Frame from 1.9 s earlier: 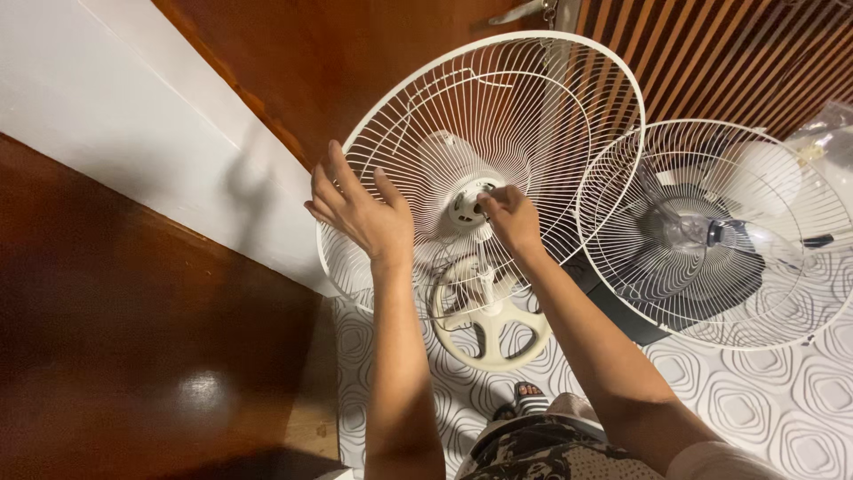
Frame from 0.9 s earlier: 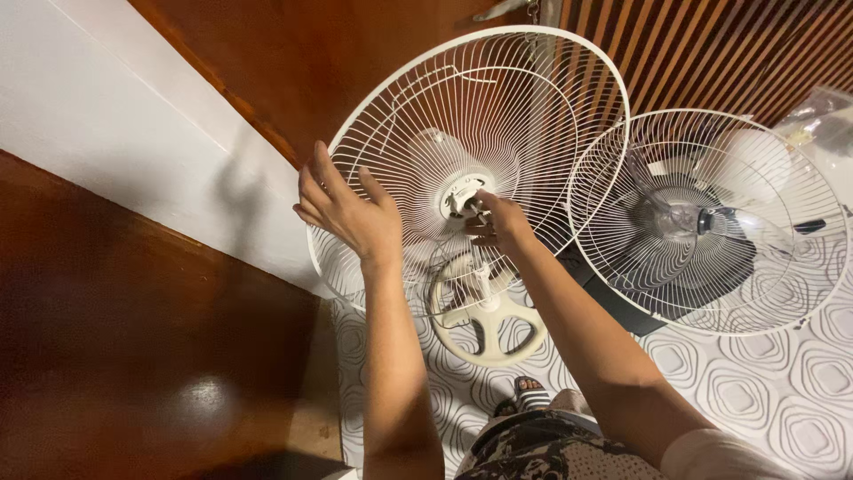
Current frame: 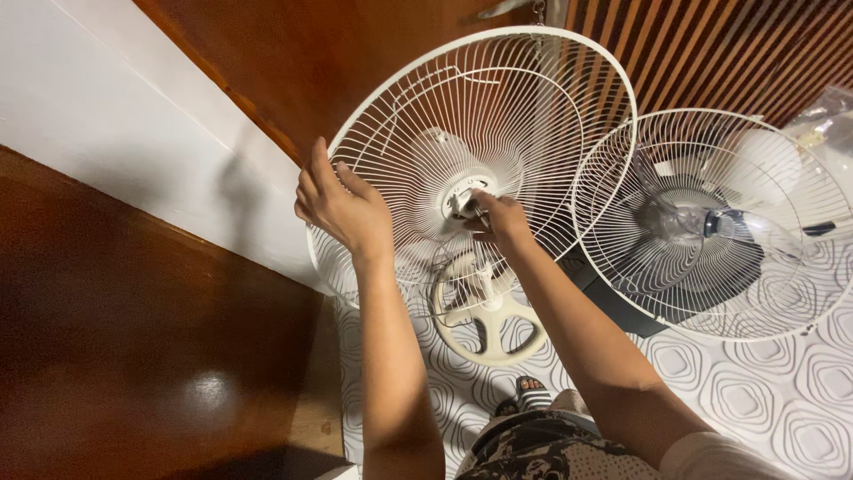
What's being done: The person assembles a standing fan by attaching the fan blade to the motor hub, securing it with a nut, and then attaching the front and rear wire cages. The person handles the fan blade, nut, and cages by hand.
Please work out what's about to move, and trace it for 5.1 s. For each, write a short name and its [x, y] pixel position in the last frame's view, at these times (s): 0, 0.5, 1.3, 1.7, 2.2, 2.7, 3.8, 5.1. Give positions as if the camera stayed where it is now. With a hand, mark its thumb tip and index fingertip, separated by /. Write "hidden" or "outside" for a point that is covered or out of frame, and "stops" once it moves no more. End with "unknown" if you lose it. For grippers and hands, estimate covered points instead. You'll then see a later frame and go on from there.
white plastic lock nut: [471, 205] [472, 208] [462, 211] [463, 213] [462, 212] [465, 216] [469, 211] [495, 247]
left hand: [343, 165]/[320, 139] [339, 163]/[319, 138] [336, 161]/[317, 134] [335, 159]/[319, 130] [335, 158]/[323, 132] [336, 158]/[324, 133] [343, 154]/[326, 131] [357, 147]/[331, 123]
right hand: [478, 192]/[476, 205] [478, 188]/[481, 200] [459, 201]/[477, 199] [458, 200]/[479, 191] [454, 215]/[480, 193] [475, 198]/[467, 209] [492, 189]/[489, 199] [511, 231]/[508, 237]

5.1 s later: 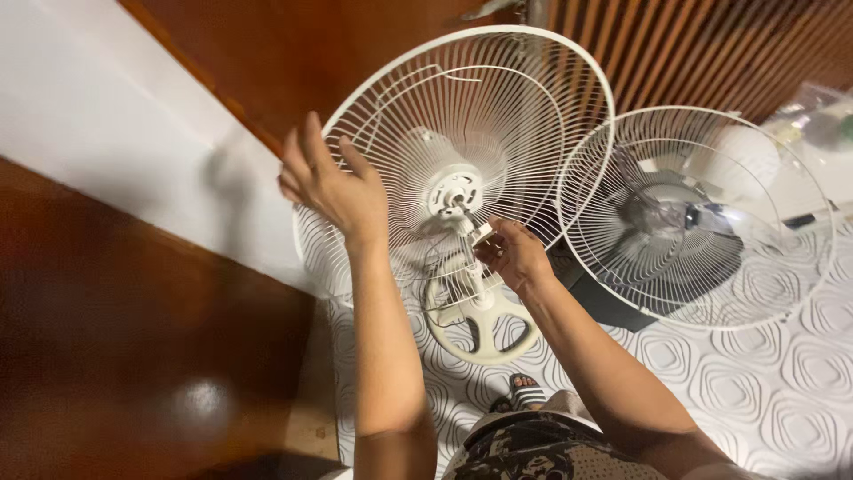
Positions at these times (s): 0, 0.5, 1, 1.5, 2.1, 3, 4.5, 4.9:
white rear wire cage with slotted hub plate: [453, 188] [467, 190] [467, 190] [467, 190] [467, 190] [500, 205] [702, 211] [683, 209]
white plastic lock nut: [481, 235] [607, 248] [626, 237] [599, 249] [627, 226] stops
left hand: [340, 137]/[312, 113] [578, 182]/[584, 151] [610, 243]/[602, 220] [603, 253]/[594, 235] [527, 166]/[519, 138] [405, 118]/[403, 107] [591, 133]/[583, 115] [558, 158]/[553, 146]
right hand: [497, 219]/[494, 225] [615, 237]/[614, 240] [607, 246]/[621, 236] [591, 257]/[597, 246] [568, 252]/[569, 253] [539, 275]/[538, 277] [775, 310]/[801, 332] [777, 288]/[806, 305]

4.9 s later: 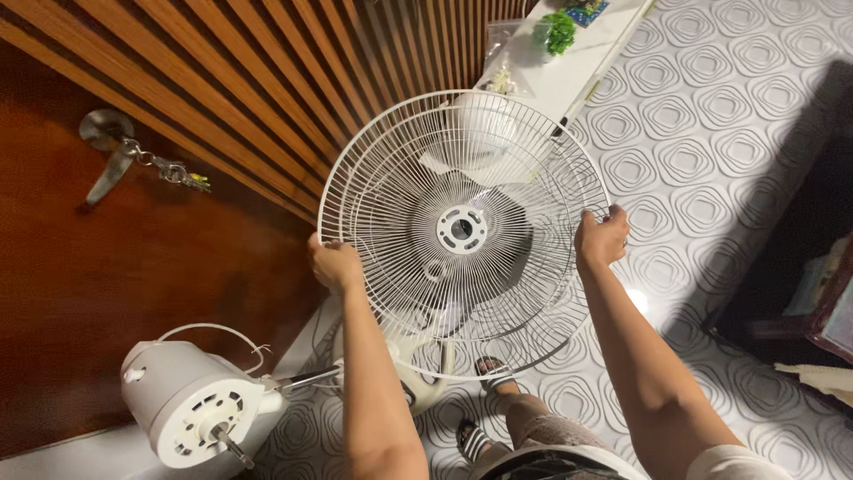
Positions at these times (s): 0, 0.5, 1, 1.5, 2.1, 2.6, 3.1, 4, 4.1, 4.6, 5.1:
white rear wire cage with slotted hub plate: [461, 229] [446, 220] [445, 221] [442, 223] [406, 360] stops
left hand: [330, 242]/[317, 233] [325, 252]/[316, 244] [338, 258]/[318, 252] [351, 264]/[318, 256] [389, 322]/[344, 310] [345, 408]/[282, 413] [341, 473]/outside [361, 470]/outside [362, 470]/outside [363, 465]/outside [365, 424]/[294, 436]
right hand: [586, 213]/[614, 208] [565, 190]/[593, 181] [550, 192]/[587, 170] [540, 204]/[576, 169] [446, 283]/[458, 235] [385, 385]/[369, 334] [368, 448]/[352, 391] [384, 440]/[363, 384] [384, 439]/[364, 382] [386, 433]/[367, 377] [394, 403]/[386, 346]

